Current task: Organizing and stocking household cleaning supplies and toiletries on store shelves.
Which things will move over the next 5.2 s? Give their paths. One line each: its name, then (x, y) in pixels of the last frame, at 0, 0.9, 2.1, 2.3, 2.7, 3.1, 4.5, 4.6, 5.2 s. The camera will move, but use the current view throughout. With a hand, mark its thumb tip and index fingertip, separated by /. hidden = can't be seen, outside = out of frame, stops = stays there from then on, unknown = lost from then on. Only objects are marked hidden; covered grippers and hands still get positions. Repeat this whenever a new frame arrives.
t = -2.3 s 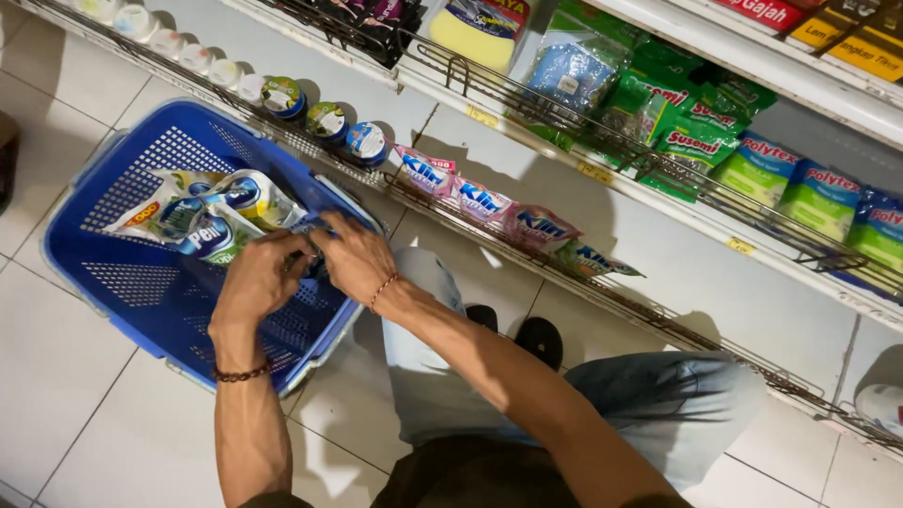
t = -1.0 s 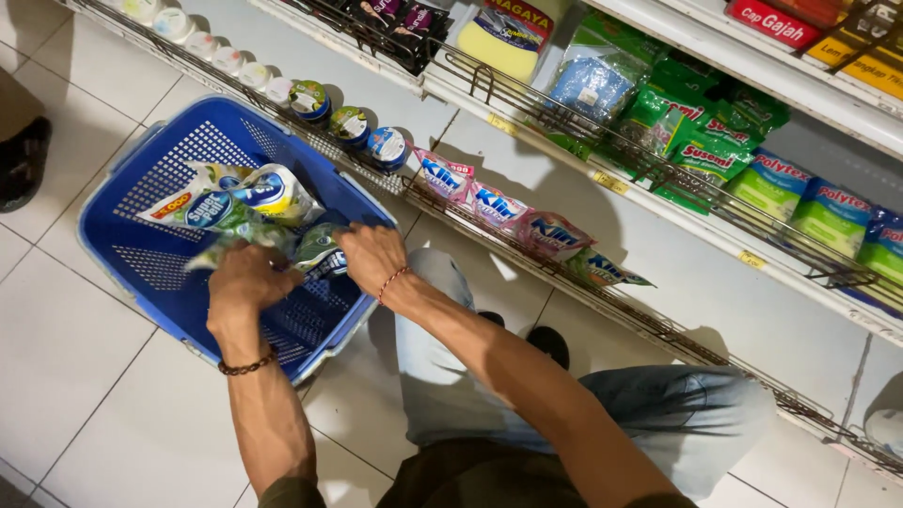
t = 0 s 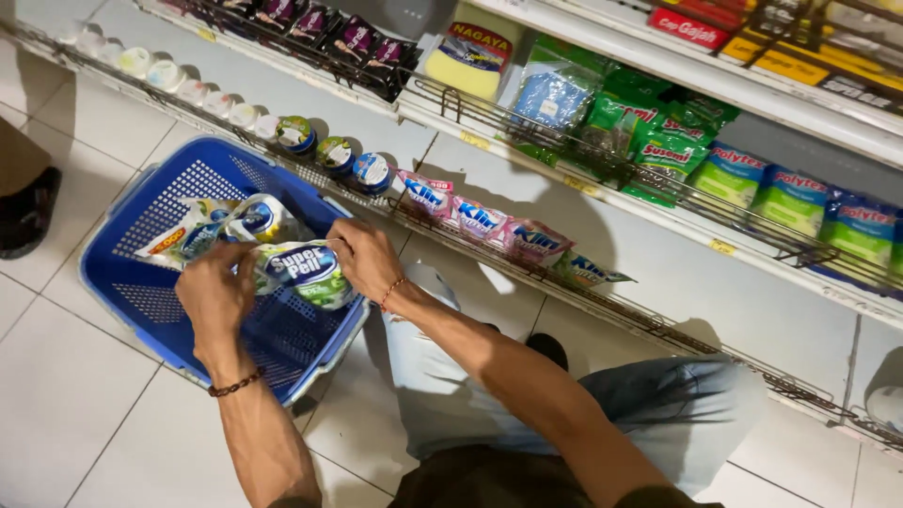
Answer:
green Super Pell pouch: (308, 272) (562, 259) (728, 282) (718, 279) (712, 278) (715, 273) (687, 318) stops
left hand: (253, 254)/(249, 247) (493, 214)/(490, 207) (714, 250)/(709, 249) (704, 249)/(700, 250) (702, 251)/(698, 252) (693, 245)/(697, 245) (228, 268)/(226, 278) (233, 275)/(228, 289) (265, 319)/(264, 319)
right hand: (330, 240)/(333, 240) (640, 207)/(642, 207) (798, 280)/(793, 279) (780, 278)/(777, 277) (771, 275)/(769, 274) (772, 275)/(771, 268) (461, 253)/(448, 250) (442, 263)/(427, 259) (309, 327)/(277, 296)

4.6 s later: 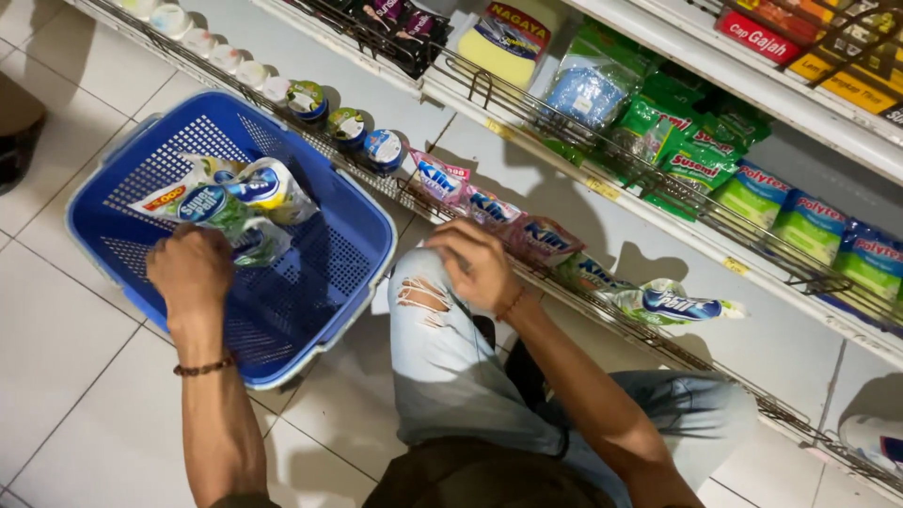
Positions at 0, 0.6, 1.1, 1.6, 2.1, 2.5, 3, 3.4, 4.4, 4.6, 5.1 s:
green Super Pell pouch: (251, 240) (254, 255) (263, 270) (270, 267) (401, 279) (599, 320) (785, 385) (872, 395) (740, 338) (744, 334) (752, 357)
left hand: (214, 234)/(207, 249) (245, 285)/(244, 285) (248, 278)/(232, 265) (209, 256)/(205, 250) (291, 235)/(290, 231) (574, 295)/(586, 283) (798, 342)/(806, 336) (880, 353)/(880, 347) (742, 313)/(737, 314) (742, 305)/(758, 310) (698, 302)/(713, 296)
right hand: (444, 249)/(430, 243) (292, 299)/(261, 263) (299, 258)/(292, 256) (309, 238)/(307, 237) (478, 232)/(465, 224) (669, 301)/(669, 291) (870, 393)/(876, 387) outside (798, 344)/(796, 340) (804, 347)/(806, 337) (827, 345)/(867, 337)

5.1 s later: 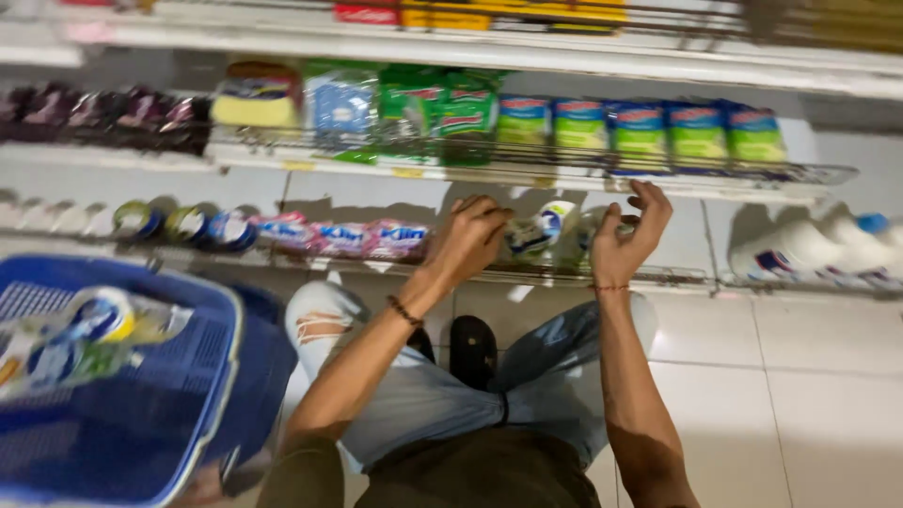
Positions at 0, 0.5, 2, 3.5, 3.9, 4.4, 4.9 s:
Super Sol pouch with orange label: (56, 363) (56, 363) (156, 351) (544, 321) (625, 283) (704, 241) (656, 243)
left hand: (501, 228)/(509, 216) (159, 315)/(145, 297) (140, 343)/(136, 331) (533, 311)/(531, 301) (573, 284)/(578, 276) (506, 309)/(510, 303) (479, 314)/(483, 308)
right hand: (616, 206)/(631, 183) (355, 263)/(342, 259) (233, 345)/(209, 273) (565, 305)/(565, 291) (670, 282)/(664, 275) (735, 227)/(735, 227) (687, 228)/(680, 224)

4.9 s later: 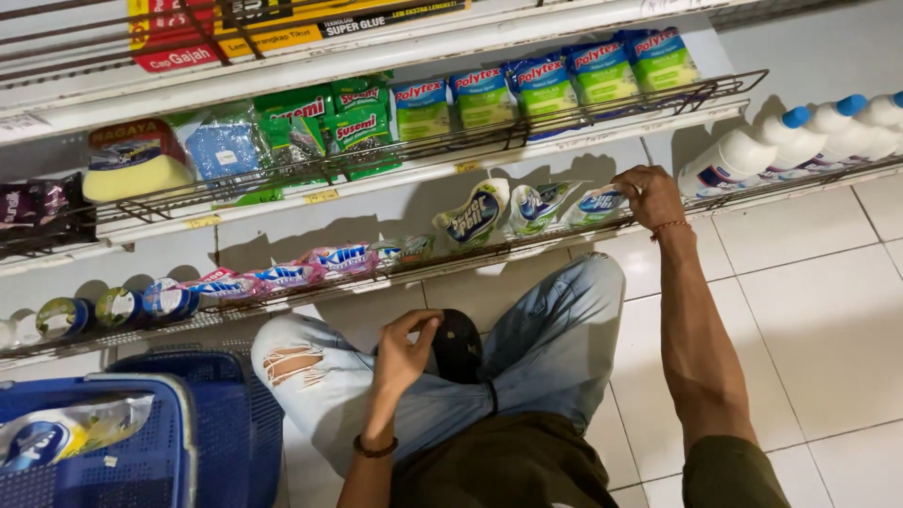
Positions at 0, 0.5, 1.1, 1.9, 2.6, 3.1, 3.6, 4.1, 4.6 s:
yellow Super Pell pouch: (63, 433) (63, 433) (63, 433) (100, 423) (32, 485) (107, 504) (427, 366) (617, 340) (758, 215)
left hand: (437, 319)/(440, 312) (376, 331)/(380, 321) (228, 408)/(229, 395) (64, 443)/(42, 438) outside/(13, 501) outside (387, 363)/(385, 359) (605, 325)/(608, 315) (508, 296)/(512, 285)
right hand: (623, 183)/(615, 180) (617, 176)/(603, 160) (406, 211)/(390, 210) (198, 485)/(170, 467) outside/(14, 468) (172, 433)/(108, 453) (477, 336)/(467, 325) (640, 321)/(635, 314) (816, 184)/(816, 188)

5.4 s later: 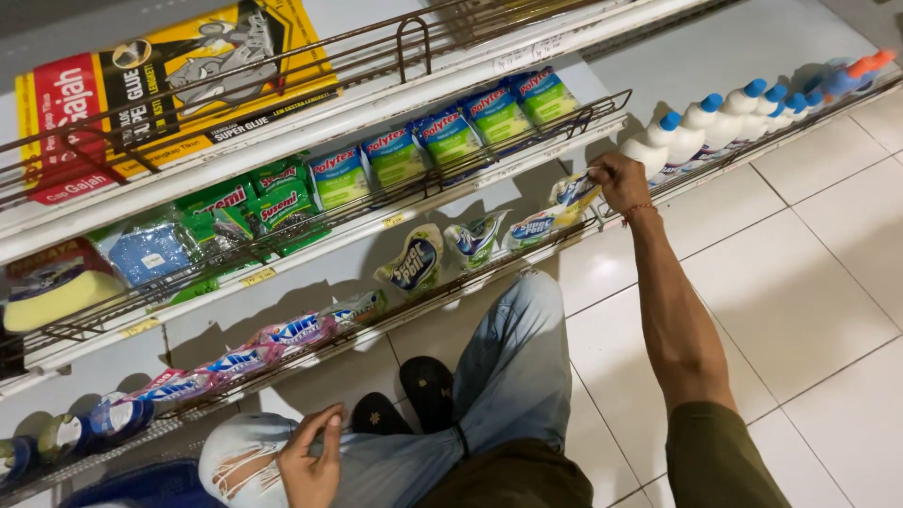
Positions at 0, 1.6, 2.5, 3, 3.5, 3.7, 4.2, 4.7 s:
yellow Super Pell pouch: (574, 198) (548, 162) stops
left hand: (336, 417)/(338, 405) (218, 504)/(213, 492) unknown
right hand: (595, 169)/(592, 168) (383, 330)/(369, 319) (303, 369)/(298, 368) (288, 407)/(286, 400) (408, 477)/(395, 455) (437, 489)/(433, 478) outside/(499, 499) outside/(323, 507)

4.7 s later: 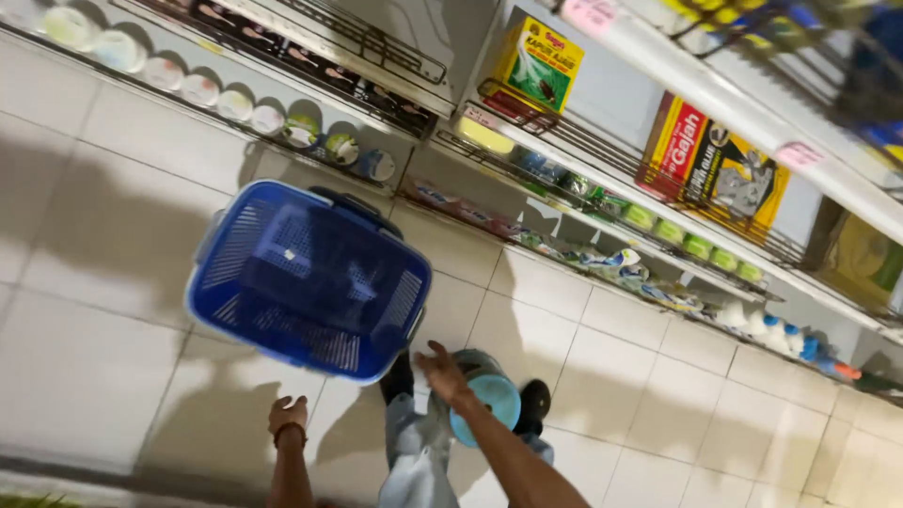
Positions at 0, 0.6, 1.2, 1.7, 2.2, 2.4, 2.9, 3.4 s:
blue plastic shopping basket: (309, 281) (248, 253) (257, 266) (228, 272) (224, 290) (241, 271) (247, 219) (183, 212)
left hand: (305, 394)/(292, 394) (262, 329)/(263, 321) (269, 353)/(282, 341) (262, 350)/(275, 339) (238, 376)/(252, 358) (222, 391)/(237, 371) (209, 434)/(223, 406) (232, 338)/(241, 319)
right hand: (420, 358)/(427, 342) (365, 334)/(384, 312) (376, 334)/(388, 307) (376, 336)/(389, 296) (386, 343)/(396, 296) (396, 329)/(402, 287) (404, 307)/(421, 265) (358, 289)/(367, 255)

